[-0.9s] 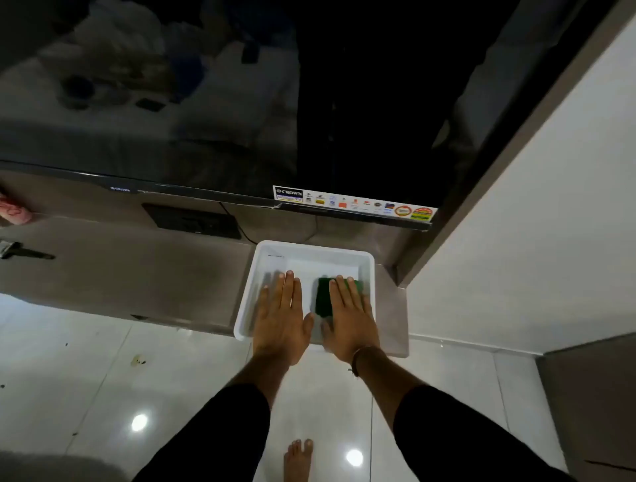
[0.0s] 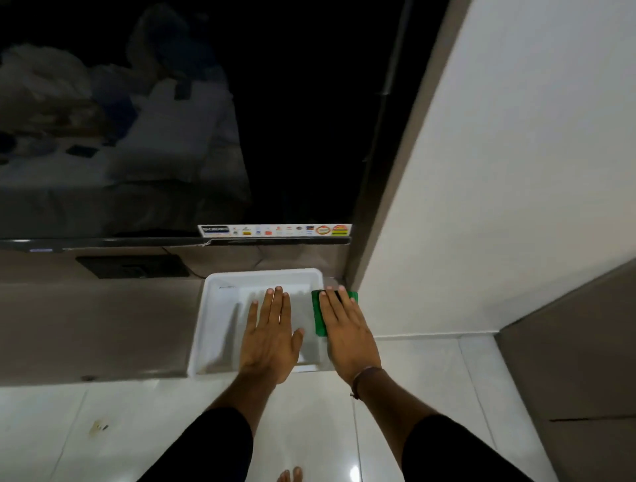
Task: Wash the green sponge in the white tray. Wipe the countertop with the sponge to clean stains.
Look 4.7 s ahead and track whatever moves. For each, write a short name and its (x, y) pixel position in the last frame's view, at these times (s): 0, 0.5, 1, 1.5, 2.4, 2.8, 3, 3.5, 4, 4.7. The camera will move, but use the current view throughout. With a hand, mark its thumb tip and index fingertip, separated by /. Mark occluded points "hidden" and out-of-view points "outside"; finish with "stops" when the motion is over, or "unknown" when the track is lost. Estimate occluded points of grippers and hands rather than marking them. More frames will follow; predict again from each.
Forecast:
green sponge: (333, 311) outside outside outside outside outside outside outside outside outside
left hand: (309, 328)/(290, 293) (597, 405)/(577, 347) outside outside outside outside outside outside outside outside
right hand: (332, 333)/(334, 293) outside outside outside outside outside outside outside outside outside

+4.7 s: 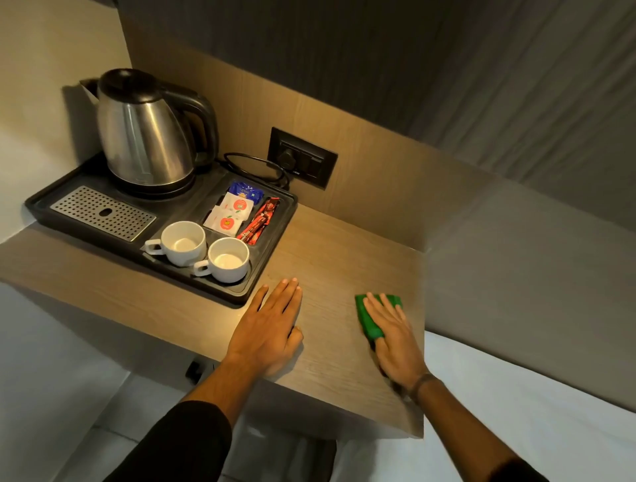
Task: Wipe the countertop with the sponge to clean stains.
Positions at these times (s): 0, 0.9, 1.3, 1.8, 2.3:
green sponge: (379, 315) (332, 321) (378, 297) (369, 325) outside
left hand: (298, 324)/(297, 287) (297, 326)/(298, 288) (297, 325)/(297, 288) (303, 328)/(300, 285) outside
right hand: (384, 334)/(372, 295) (336, 349)/(324, 309) (366, 314)/(370, 277) (360, 337)/(366, 299) outside/(203, 471)

